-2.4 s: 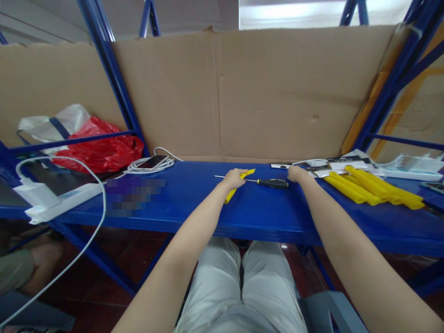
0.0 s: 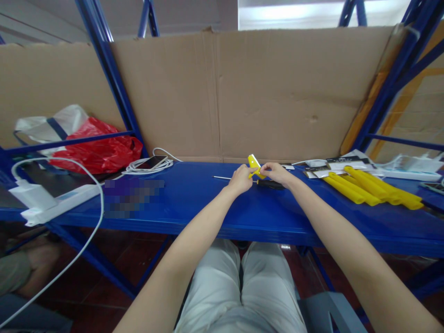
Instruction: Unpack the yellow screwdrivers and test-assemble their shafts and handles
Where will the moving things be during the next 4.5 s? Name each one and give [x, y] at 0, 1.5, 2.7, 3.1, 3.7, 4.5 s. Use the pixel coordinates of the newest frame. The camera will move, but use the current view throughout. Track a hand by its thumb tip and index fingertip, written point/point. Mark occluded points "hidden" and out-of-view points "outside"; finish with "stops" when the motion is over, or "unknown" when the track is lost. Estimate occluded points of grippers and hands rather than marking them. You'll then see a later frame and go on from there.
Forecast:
yellow T-shaped plastic handle: [251, 170] [246, 171] [240, 176] [242, 182] [243, 183] [245, 183]
left hand: [248, 177]/[258, 168] [245, 175]/[254, 159] [242, 175]/[244, 156] [248, 179]/[248, 160] [250, 181]/[250, 163] [253, 181]/[253, 163]
right hand: [260, 172]/[261, 173] [285, 169]/[280, 166] [292, 174]/[290, 170] unknown

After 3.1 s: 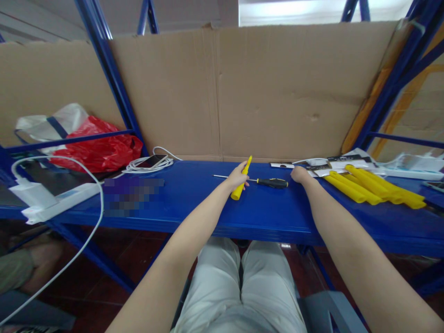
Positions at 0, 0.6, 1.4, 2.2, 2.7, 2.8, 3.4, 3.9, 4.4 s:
left hand: [248, 177]/[248, 159] [250, 180]/[251, 161] [253, 180]/[253, 161] [254, 180]/[254, 163] [255, 180]/[255, 162] [255, 180]/[255, 162] [256, 182]/[258, 162] stops

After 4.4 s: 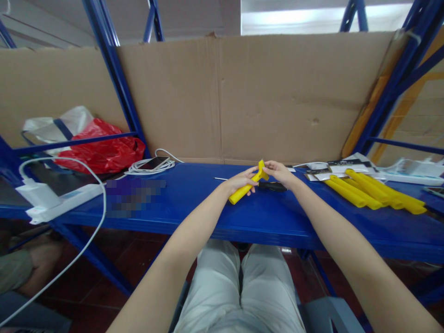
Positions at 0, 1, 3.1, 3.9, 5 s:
yellow T-shaped plastic handle: [250, 184] [249, 183] [238, 181] stops
long screwdriver with black and yellow grip: [262, 185] [262, 185] [299, 160] stops
left hand: [258, 185]/[261, 164] [259, 180]/[260, 161] [242, 176]/[236, 165] [246, 178]/[241, 165] [246, 178]/[242, 166]
right hand: [260, 168]/[260, 166] [260, 163]/[260, 165] [326, 147]/[324, 151] stops

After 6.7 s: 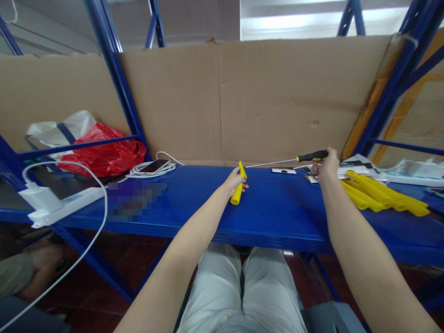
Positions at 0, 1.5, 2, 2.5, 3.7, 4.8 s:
long screwdriver with black and yellow grip: [295, 159] hidden [285, 155] hidden [283, 158] [284, 156]
left hand: [246, 180]/[242, 166] [242, 179]/[236, 165] [240, 179]/[235, 165] stops

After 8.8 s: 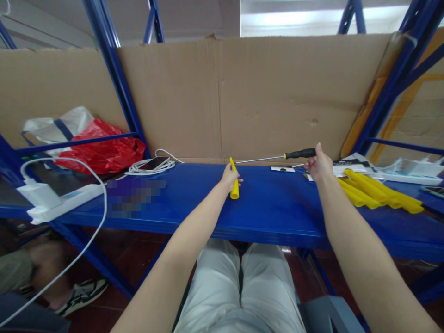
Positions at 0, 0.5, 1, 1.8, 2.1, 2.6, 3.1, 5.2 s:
long screwdriver with black and yellow grip: [282, 156] [282, 154] [282, 157] [282, 154] [282, 154] [283, 156] [284, 157] [283, 168]
right hand: [316, 139]/[317, 154] [316, 140]/[316, 153] [315, 140]/[318, 154] [316, 138]/[316, 154] [316, 138]/[317, 153] [314, 141]/[315, 154] [317, 140]/[312, 153] [305, 155]/[306, 161]

